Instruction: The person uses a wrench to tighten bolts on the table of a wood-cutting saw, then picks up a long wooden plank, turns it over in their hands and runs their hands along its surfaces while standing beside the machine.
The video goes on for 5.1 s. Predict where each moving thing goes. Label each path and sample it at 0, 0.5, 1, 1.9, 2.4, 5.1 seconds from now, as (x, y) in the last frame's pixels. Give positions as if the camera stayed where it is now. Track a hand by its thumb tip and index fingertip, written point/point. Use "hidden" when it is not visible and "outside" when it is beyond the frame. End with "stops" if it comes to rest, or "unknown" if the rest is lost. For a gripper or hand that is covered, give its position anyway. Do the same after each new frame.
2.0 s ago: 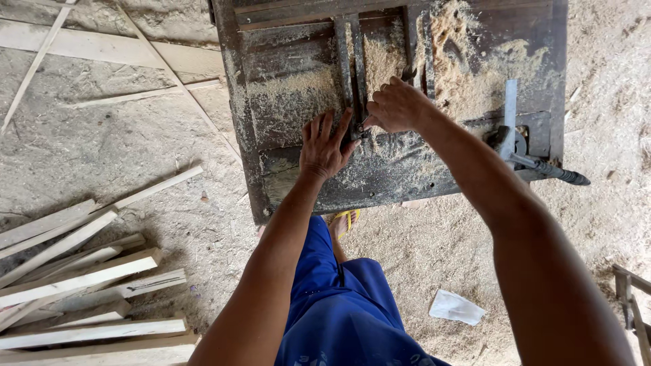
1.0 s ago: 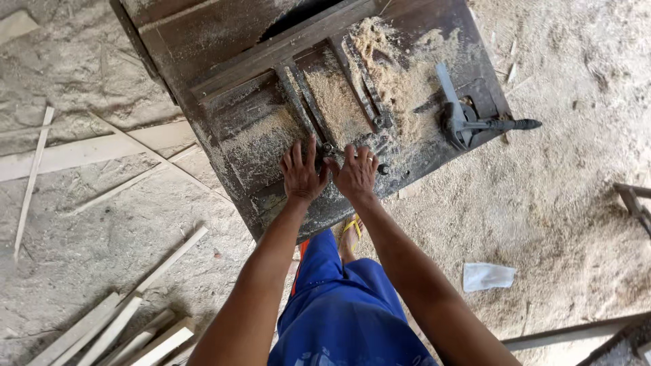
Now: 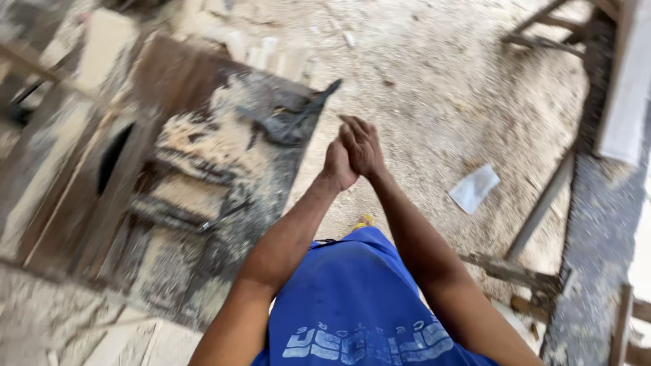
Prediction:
left hand: (341, 126)/(364, 122) (437, 90)/(450, 100) (446, 21)/(443, 22) outside outside outside
right hand: (340, 126)/(342, 115) (447, 78)/(441, 88) outside outside outside unknown

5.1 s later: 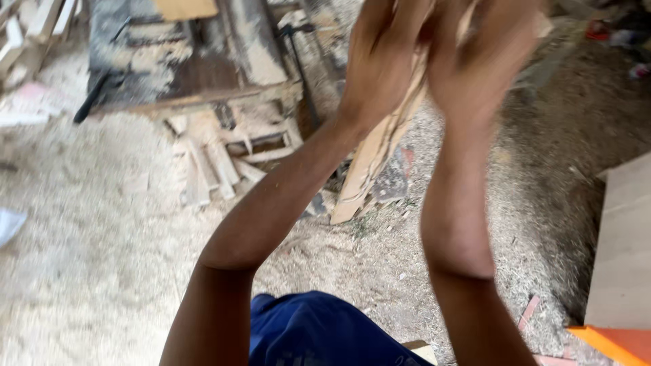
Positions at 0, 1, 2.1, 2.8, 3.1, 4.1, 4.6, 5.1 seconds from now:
long pale wooden plank: outside outside outside outside outside (10, 162) (121, 125) (161, 97)
left hand: (413, 13)/(420, 25) outside outside outside outside (62, 184)/(70, 153) (167, 177)/(184, 170) (209, 139)/(202, 142)

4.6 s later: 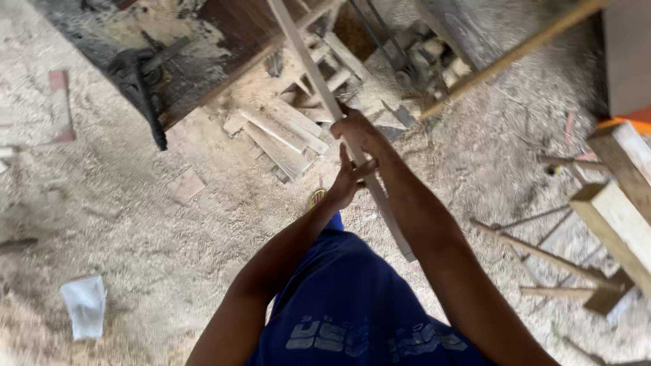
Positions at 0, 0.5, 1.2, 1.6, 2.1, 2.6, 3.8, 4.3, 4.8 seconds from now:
long pale wooden plank: (341, 124) (351, 71) (419, 56) (430, 56) (414, 46) (404, 36) (399, 31) (398, 31) (406, 10)
left hand: (371, 162)/(345, 146) (389, 94)/(345, 104) (432, 64)/(380, 83) (407, 73)/(399, 79) (394, 61)/(390, 63) (385, 46)/(378, 54) (374, 42)/(363, 42) (372, 41)/(356, 39) (370, 10)/(371, 21)
right hand: (332, 133)/(327, 94) (356, 70)/(344, 76) (464, 109)/(429, 79) (444, 141)/(438, 80) (421, 116)/(421, 63) (412, 110)/(407, 52) (410, 107)/(399, 48) (410, 104)/(398, 43) (403, 83)/(391, 18)

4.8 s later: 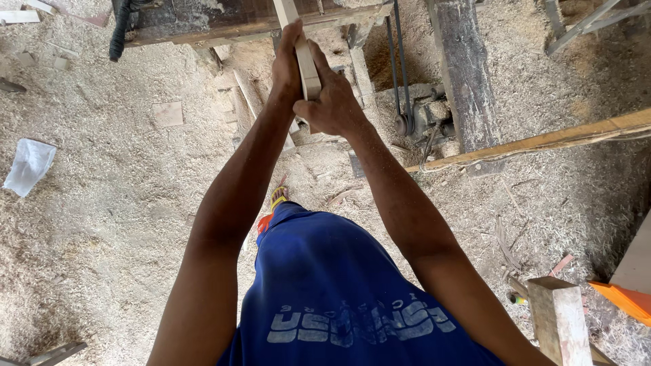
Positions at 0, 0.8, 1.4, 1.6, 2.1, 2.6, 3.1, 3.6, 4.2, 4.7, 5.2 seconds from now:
long pale wooden plank: (293, 27) (305, 24) outside outside outside outside outside outside outside (285, 27) (300, 98)
left hand: (294, 19)/(310, 35) outside outside outside outside outside outside (283, 6)/(305, 21) outside (303, 66)/(312, 73) (313, 163)/(327, 162)
right hand: (301, 106)/(319, 39) (291, 40)/(286, 11) unknown

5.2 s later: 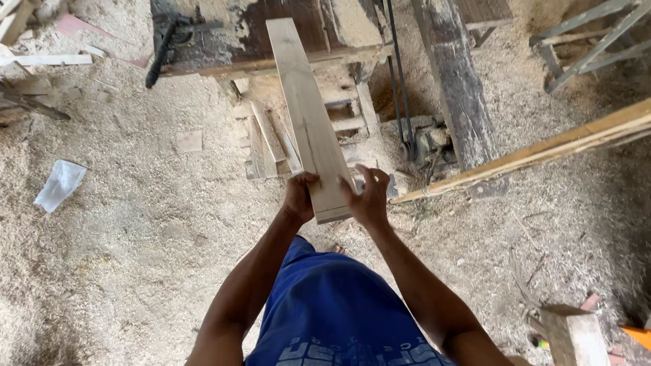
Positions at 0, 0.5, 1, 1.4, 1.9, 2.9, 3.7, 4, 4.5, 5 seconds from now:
long pale wooden plank: (306, 114) (306, 123) (312, 104) (314, 103) (316, 78) (311, 65) (306, 62) stops
left hand: (316, 172)/(330, 173) (328, 176)/(321, 178) (332, 154)/(329, 160) (334, 157)/(324, 162) (337, 143)/(324, 146) (334, 129)/(320, 136) (328, 127)/(315, 132) (328, 123)/(317, 128) stops
right hand: (337, 185)/(347, 174) (334, 196)/(337, 201) (332, 168)/(339, 183) (331, 168)/(348, 182) (332, 155)/(350, 163) (330, 141)/(347, 151) (325, 137)/(342, 148) (325, 133)/(342, 146) stops

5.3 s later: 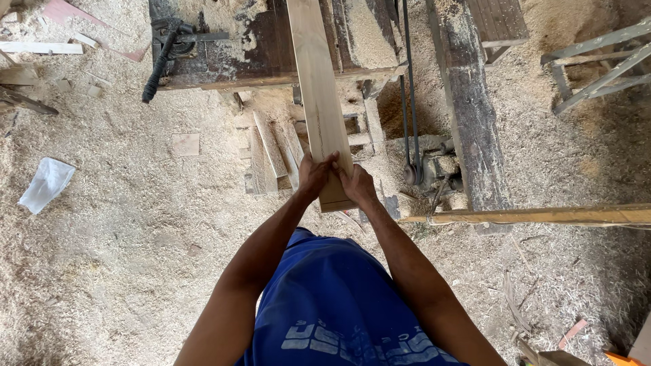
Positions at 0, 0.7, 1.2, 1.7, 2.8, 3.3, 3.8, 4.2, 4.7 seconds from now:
long pale wooden plank: (318, 87) (317, 83) (329, 110) (351, 143) (354, 175) (376, 195) (352, 175) (334, 152) (315, 117)
left hand: (336, 152)/(324, 151) (334, 149)/(322, 150) (346, 184)/(329, 187) (349, 205)/(354, 192) (380, 199)/(351, 168) (398, 267)/(372, 223) (360, 185)/(364, 180) (334, 156)/(338, 150) (322, 131)/(328, 135)
right hand: (332, 163)/(348, 173) (330, 159)/(345, 170) (345, 197)/(359, 207) (365, 221)/(349, 237) (383, 266)/(390, 258) (370, 192)/(381, 197) (387, 218)/(367, 203) (349, 240)/(364, 193) (328, 206)/(339, 154)

